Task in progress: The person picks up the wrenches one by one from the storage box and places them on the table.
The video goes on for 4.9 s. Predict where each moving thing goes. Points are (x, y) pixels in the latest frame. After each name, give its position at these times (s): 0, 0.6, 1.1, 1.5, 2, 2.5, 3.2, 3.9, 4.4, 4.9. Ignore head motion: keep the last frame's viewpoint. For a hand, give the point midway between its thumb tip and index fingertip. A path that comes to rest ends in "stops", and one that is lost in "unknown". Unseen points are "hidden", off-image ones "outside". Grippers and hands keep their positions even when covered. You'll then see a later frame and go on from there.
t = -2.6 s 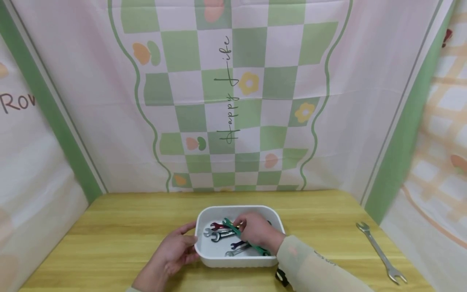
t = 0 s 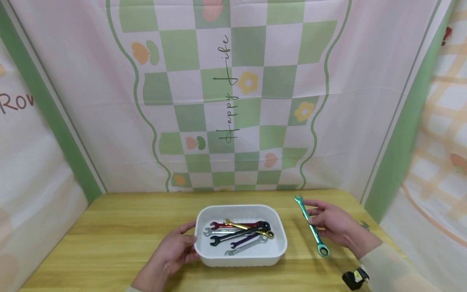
green wrench: (311, 225) (332, 253) (351, 258) (361, 253) (366, 251) stops
right hand: (314, 210) (335, 238) (353, 243) (363, 240) (370, 240) (371, 240) (373, 239) (353, 215) (327, 191) (283, 182)

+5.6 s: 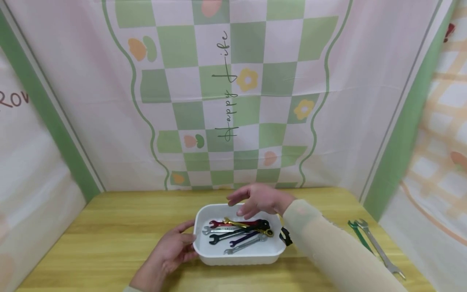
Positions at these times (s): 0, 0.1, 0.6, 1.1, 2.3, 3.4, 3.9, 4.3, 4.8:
right hand: (242, 207) (241, 211) (239, 223) (238, 226) (247, 217) (249, 230) (248, 229) stops

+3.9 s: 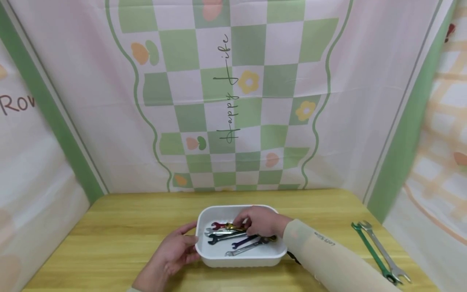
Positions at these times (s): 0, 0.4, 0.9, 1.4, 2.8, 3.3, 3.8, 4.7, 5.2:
black wrench: (239, 234) (237, 231) (241, 228) (243, 214) (263, 201) (287, 202) (320, 213) (349, 248) (356, 254)
right hand: (250, 230) (251, 230) (251, 227) (250, 212) (270, 195) (295, 195) (325, 204) (355, 239) (362, 245)

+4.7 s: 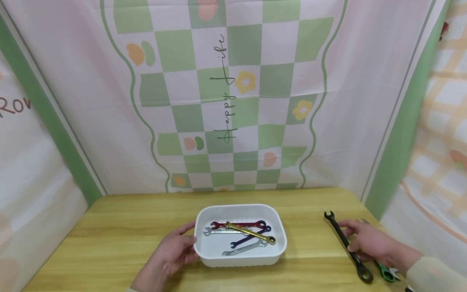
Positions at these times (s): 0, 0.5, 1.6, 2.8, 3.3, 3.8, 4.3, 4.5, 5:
black wrench: (347, 245) (353, 251) (360, 252) (336, 239) stops
right hand: (353, 236) (360, 243) (368, 247) (342, 204) (291, 187) (263, 199) (256, 213) (254, 216) (252, 223)

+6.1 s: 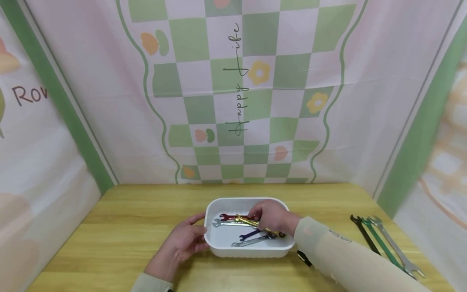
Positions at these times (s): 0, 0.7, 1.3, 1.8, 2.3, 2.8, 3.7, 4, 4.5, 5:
gold wrench: (260, 226) (260, 222) (259, 219) (264, 209) (279, 202) (301, 201) (345, 221) (351, 238) (353, 246) (358, 248)
right hand: (265, 225) (262, 219) (262, 211) (268, 202) (283, 194) (305, 191) (347, 212) (356, 225) (358, 235) (364, 239)

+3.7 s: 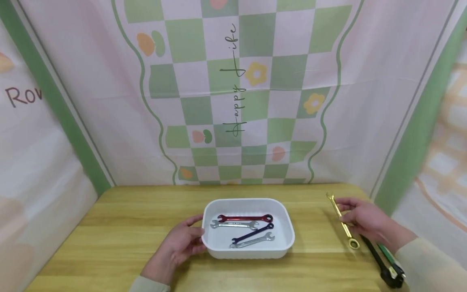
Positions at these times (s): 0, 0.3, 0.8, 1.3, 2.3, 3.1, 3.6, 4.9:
gold wrench: (342, 221) (348, 238) (351, 246) (356, 248) (362, 248) stops
right hand: (344, 211) (353, 225) (355, 235) (362, 239) (369, 236) (344, 203) (295, 185) (246, 210)

